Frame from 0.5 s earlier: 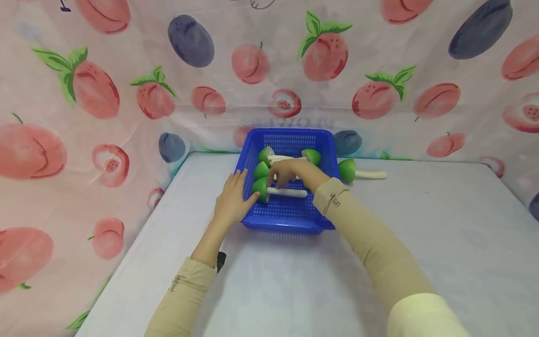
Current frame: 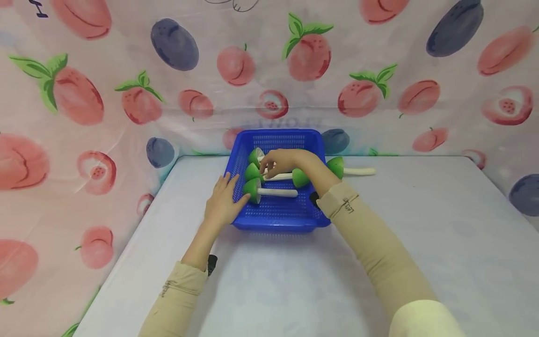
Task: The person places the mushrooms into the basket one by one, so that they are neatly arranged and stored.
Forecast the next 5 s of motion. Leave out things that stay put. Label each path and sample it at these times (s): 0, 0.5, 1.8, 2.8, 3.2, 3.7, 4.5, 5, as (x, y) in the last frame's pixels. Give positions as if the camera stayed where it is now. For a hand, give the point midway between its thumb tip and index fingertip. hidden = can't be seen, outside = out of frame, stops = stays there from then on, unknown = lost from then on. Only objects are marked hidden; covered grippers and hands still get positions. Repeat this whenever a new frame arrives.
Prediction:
green-capped toy mushroom with white stem: (345, 170) (345, 170) (345, 170) (345, 170) (345, 170) (345, 170) (344, 167) (347, 159)
right hand: (265, 177) (268, 175) (332, 170) (335, 162) (332, 164) (332, 166) (334, 166) (340, 159)

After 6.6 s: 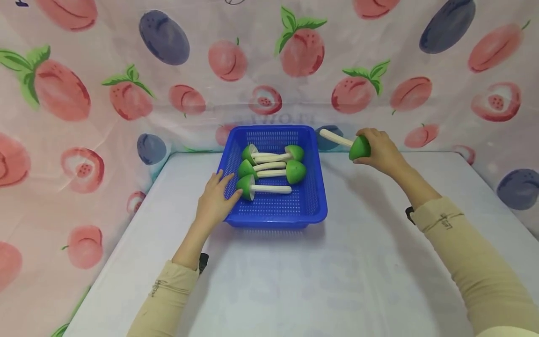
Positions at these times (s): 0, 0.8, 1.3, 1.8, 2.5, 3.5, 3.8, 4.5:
green-capped toy mushroom with white stem: (349, 144) (343, 146) (330, 151) (315, 164) (288, 190) (283, 195) stops
right hand: (358, 149) (349, 152) (337, 157) (323, 169) (295, 193) (290, 197) stops

